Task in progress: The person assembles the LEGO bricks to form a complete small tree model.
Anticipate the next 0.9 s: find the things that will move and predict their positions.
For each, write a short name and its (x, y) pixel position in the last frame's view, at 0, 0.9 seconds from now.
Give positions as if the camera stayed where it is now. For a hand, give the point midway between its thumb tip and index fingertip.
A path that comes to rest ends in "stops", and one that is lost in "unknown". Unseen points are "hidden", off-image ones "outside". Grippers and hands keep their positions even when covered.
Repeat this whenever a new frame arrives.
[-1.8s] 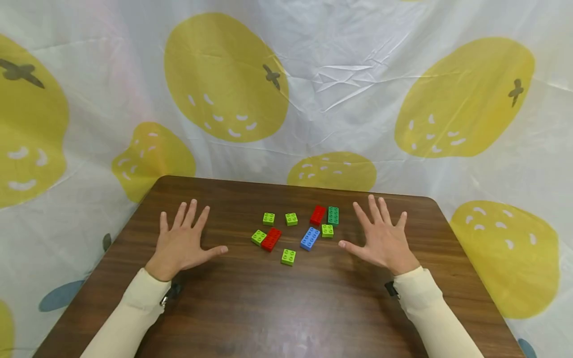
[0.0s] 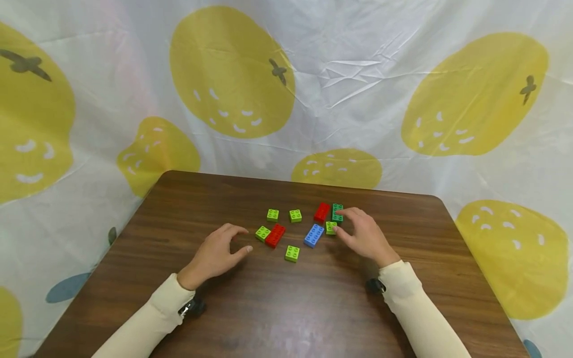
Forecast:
left hand: (256, 237) (279, 249)

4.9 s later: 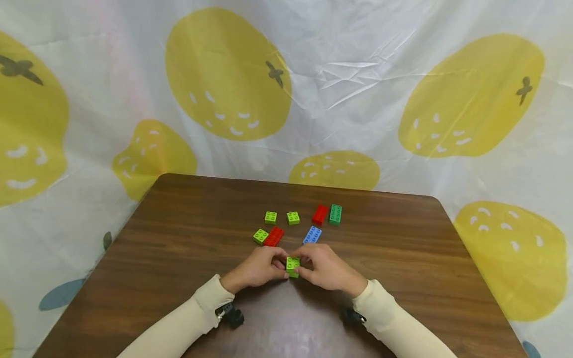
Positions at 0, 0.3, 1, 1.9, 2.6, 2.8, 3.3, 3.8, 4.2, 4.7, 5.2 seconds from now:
right hand: (295, 259) (295, 259) (296, 261) (297, 263) (296, 262) (296, 259) (297, 243) (294, 228) (295, 217) (294, 210) (292, 214)

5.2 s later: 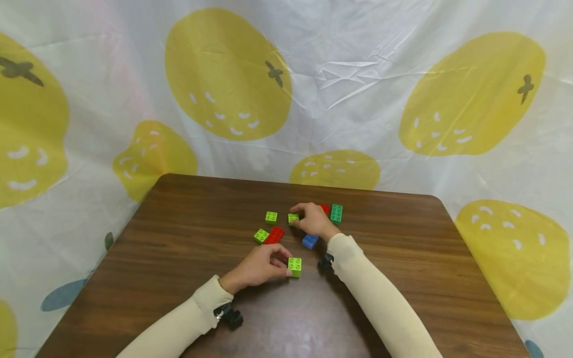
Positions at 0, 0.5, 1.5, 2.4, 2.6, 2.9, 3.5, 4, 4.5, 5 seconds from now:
lime green square brick: (294, 219) (294, 219) (296, 233) (299, 255) (298, 258) stops
right hand: (293, 214) (294, 216) (297, 229) (298, 251) (297, 254) (296, 255) stops

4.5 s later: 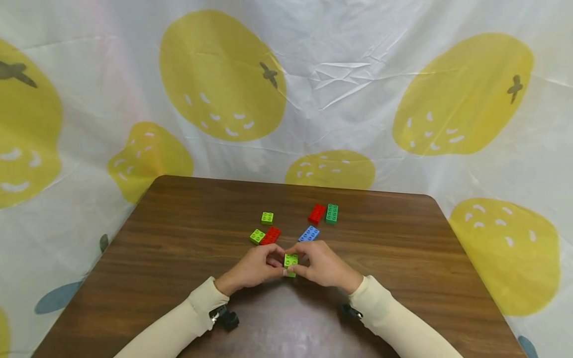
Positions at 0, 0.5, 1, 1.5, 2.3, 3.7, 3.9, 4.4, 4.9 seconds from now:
red rectangular brick: (270, 236) (270, 236) (270, 236) (271, 235) (270, 237) (272, 236) (273, 238) (274, 246) (277, 254)
left hand: (291, 260) (290, 259) (278, 238) (275, 234) (277, 237) (277, 231) (278, 234) (278, 240) (282, 249)

